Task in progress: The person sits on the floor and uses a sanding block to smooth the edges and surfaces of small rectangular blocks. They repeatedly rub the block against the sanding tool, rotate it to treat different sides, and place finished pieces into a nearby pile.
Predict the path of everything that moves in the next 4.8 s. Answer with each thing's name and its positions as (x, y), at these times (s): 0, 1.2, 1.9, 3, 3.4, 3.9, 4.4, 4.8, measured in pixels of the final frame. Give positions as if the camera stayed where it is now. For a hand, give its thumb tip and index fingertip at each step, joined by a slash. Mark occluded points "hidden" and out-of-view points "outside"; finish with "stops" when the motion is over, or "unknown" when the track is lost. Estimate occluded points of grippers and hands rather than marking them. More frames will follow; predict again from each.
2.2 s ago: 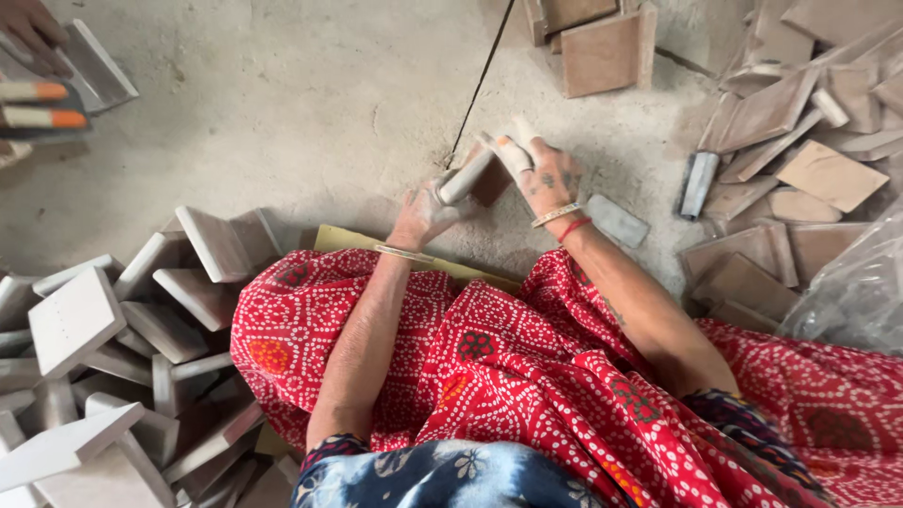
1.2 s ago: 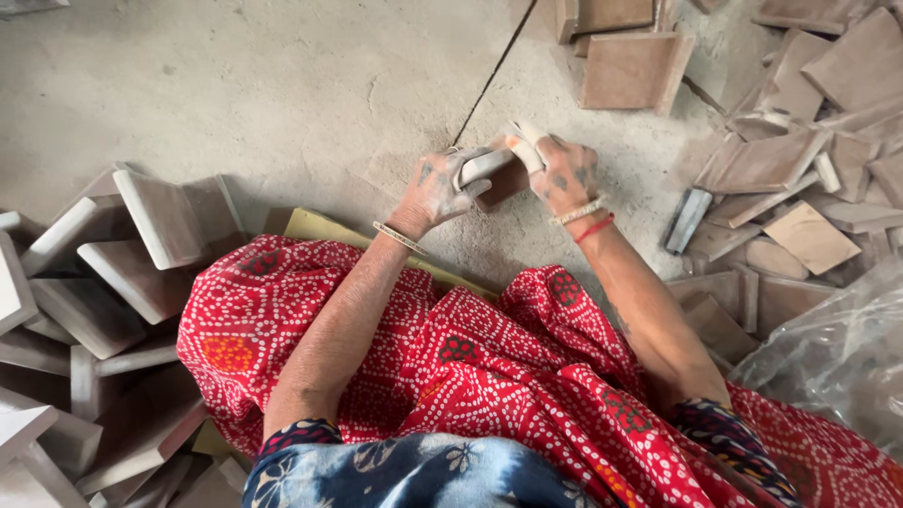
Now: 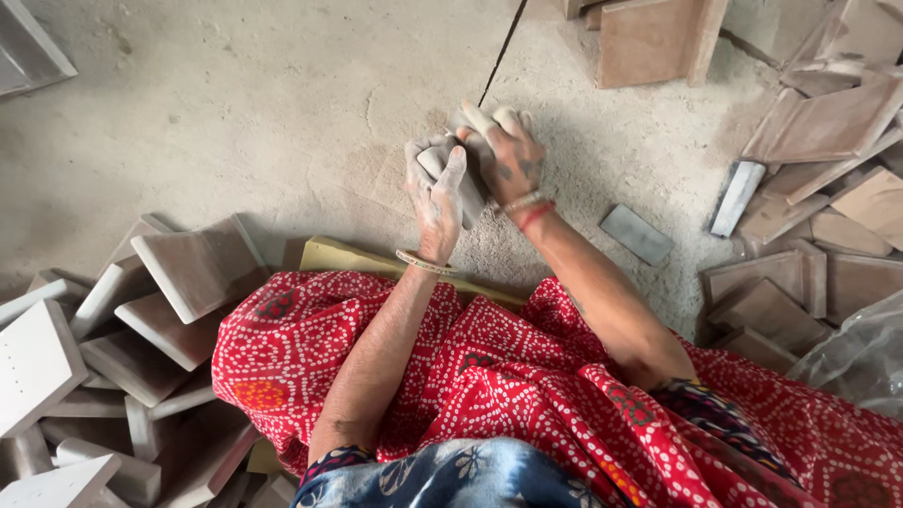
brown angled wooden block: (460, 178) (472, 167) (470, 168) (459, 173) (433, 186) (454, 164) stops
gray sanding block: (480, 150) (527, 202) (486, 141) (491, 131) (478, 151) (520, 142) (489, 165) (494, 121)
left hand: (462, 151)/(444, 146) (459, 146)/(447, 152) (462, 168)/(442, 148) (447, 179)/(433, 153) (438, 163)/(394, 166) (454, 145)/(411, 142) (452, 141)/(423, 144) (450, 146)/(411, 146)
right hand: (485, 140)/(472, 114) (511, 203)/(511, 184) (477, 144)/(488, 115) (494, 146)/(502, 117) (483, 151)/(498, 147) (521, 138)/(531, 107) (481, 184)/(507, 139) (475, 136)/(494, 110)

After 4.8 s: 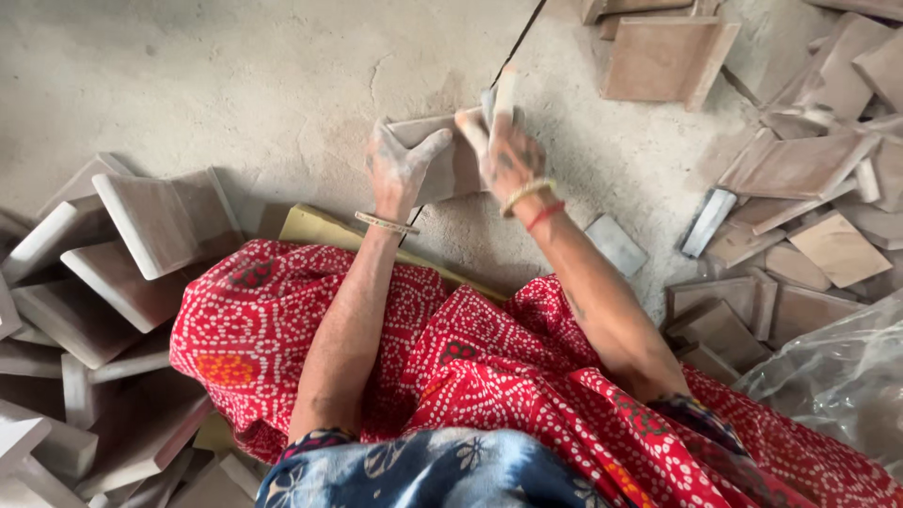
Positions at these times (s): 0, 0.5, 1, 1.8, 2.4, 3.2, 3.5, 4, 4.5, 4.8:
gray sanding block: (492, 116) (487, 100) (495, 159) (532, 174) (521, 138) (511, 136) (500, 87) (498, 71) (531, 161) (496, 69)
left hand: (447, 134)/(406, 127) (443, 133)/(410, 127) (441, 131)/(405, 127) (452, 120)/(419, 117) (466, 135)/(425, 124) (448, 131)/(425, 129) (448, 127)/(438, 121) (451, 124)/(430, 123) (456, 123)/(450, 113) (453, 124)/(437, 117)
right hand: (472, 127)/(494, 105) (467, 128)/(482, 114) (466, 174)/(519, 125) (527, 169)/(537, 164) (521, 142)/(524, 123) (521, 150)/(524, 125) (507, 98)/(506, 69) (511, 96)/(522, 57) (532, 168)/(541, 160) (512, 86)/(517, 56)

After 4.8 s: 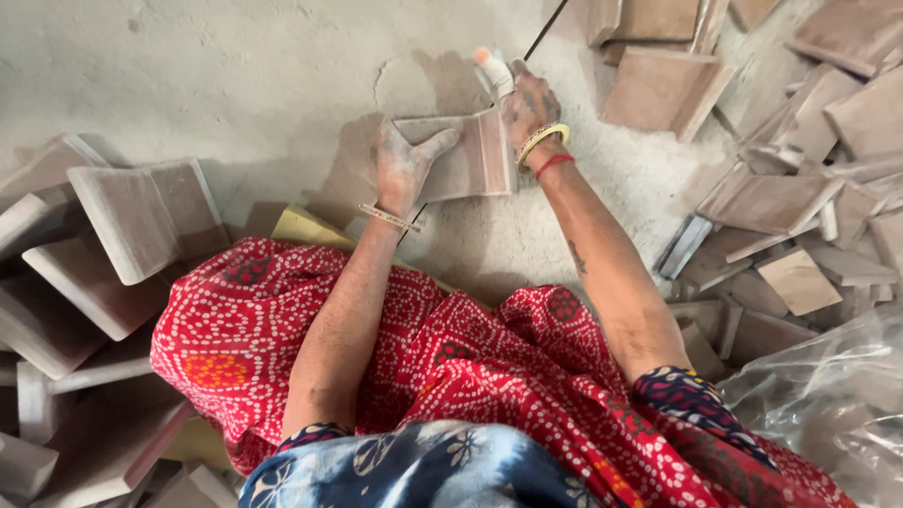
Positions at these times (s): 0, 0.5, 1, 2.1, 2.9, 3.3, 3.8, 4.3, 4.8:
brown angled wooden block: (454, 155) (454, 154) (475, 142) (505, 156) (479, 149) (472, 145) (455, 139) (482, 150) (480, 147)
gray sanding block: (497, 78) (497, 84) (532, 192) (523, 162) (495, 113) (474, 170) (478, 104) (455, 126) (446, 131)
left hand: (456, 133)/(439, 124) (453, 130)/(421, 120) (471, 123)/(438, 107) (509, 146)/(492, 124) (492, 127)/(476, 112) (456, 99)/(447, 101) (434, 98)/(432, 107) (415, 95)/(455, 101) (409, 91)/(459, 102)
right hand: (511, 96)/(519, 68) (513, 108)/(510, 85) (519, 185)/(540, 195) (506, 171)/(515, 154) (492, 135)/(481, 98) (478, 177)/(476, 144) (446, 111)/(439, 112) (429, 143)/(421, 138) (426, 176)/(426, 164)

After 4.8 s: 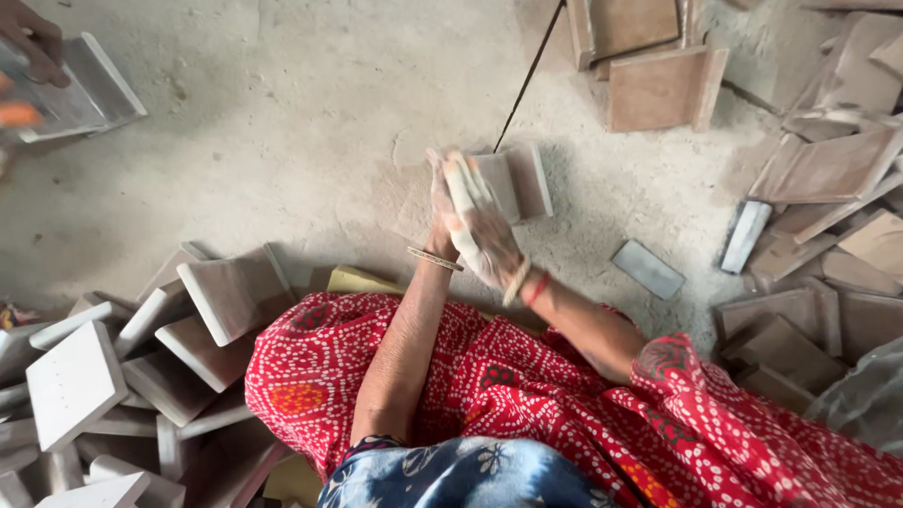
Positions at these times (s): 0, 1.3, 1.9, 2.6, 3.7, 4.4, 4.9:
brown angled wooden block: (501, 188) (505, 180) (482, 178) (489, 179) (517, 191) (501, 189) (505, 187)
gray sanding block: (463, 181) (472, 160) (510, 189) (508, 176) (515, 156) (472, 187) (469, 159)
left hand: (427, 155)/(474, 153) (462, 157)/(471, 134) (436, 157)/(470, 140) (491, 175)/(491, 157) (452, 159)/(486, 143) (425, 169)/(476, 143) (441, 177)/(469, 149)
right hand: (451, 224)/(453, 213) (456, 170)/(442, 177) (491, 195)/(471, 166) (497, 218)/(502, 168) (499, 172)/(497, 143) (449, 216)/(457, 168) (443, 212)/(455, 196)

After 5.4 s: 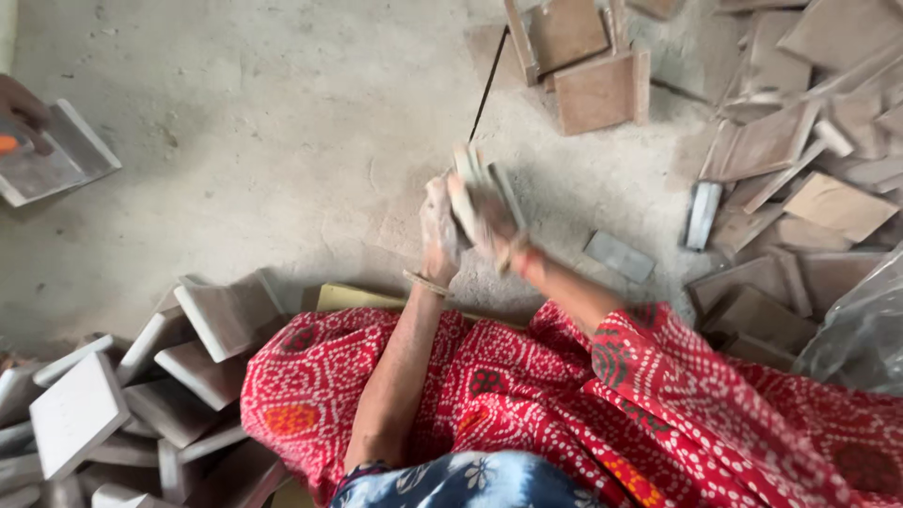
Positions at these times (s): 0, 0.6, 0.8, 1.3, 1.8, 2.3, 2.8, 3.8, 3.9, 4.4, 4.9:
brown angled wooden block: (484, 206) (476, 201) (485, 204) (465, 212) (462, 212) (478, 207) (474, 206) (480, 202) stops
gray sanding block: (471, 172) (477, 174) (488, 201) (473, 217) (477, 218) (470, 195) (477, 176) (525, 211) (526, 221) (508, 181) (506, 173)
left hand: (429, 183)/(460, 181) (440, 178)/(457, 169) (451, 181)/(458, 181) (442, 185)/(440, 197) (439, 187)/(439, 191) (444, 180)/(459, 181) (457, 179)/(456, 185) (471, 177)/(459, 174) (478, 185)/(465, 175) (479, 199)/(468, 180) (476, 199)/(465, 180)
right hand: (470, 179)/(452, 181) (488, 196)/(474, 173) (488, 234)/(482, 219) (486, 231)/(486, 220) (486, 226)/(482, 215) (484, 210)/(473, 192) (496, 199)/(482, 181) (537, 222)/(544, 199) (528, 229)/(538, 210) (502, 188)/(503, 175) (510, 198)/(512, 171)

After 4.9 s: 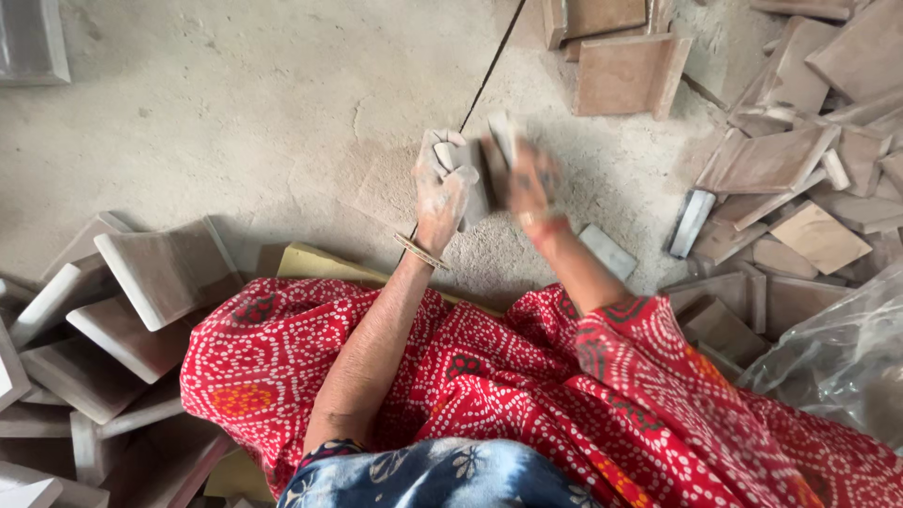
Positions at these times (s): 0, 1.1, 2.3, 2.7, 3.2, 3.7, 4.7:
brown angled wooden block: (474, 174) (477, 173) (450, 175) (444, 182) (432, 181) (429, 179) (442, 171)
gray sanding block: (501, 143) (508, 161) (489, 163) (488, 167) (472, 157) (470, 148) (495, 185)
left hand: (470, 169)/(459, 146) (475, 169)/(455, 140) (452, 154)/(414, 146) (450, 153)/(415, 145) (436, 152)/(401, 148) (430, 149)/(395, 147) (449, 154)/(405, 148)
right hand: (501, 170)/(508, 142) (503, 169)/(524, 165) (502, 177)/(510, 165) (503, 186)/(503, 167) (486, 163)/(488, 134) (483, 158)/(487, 136) (508, 186)/(510, 182)

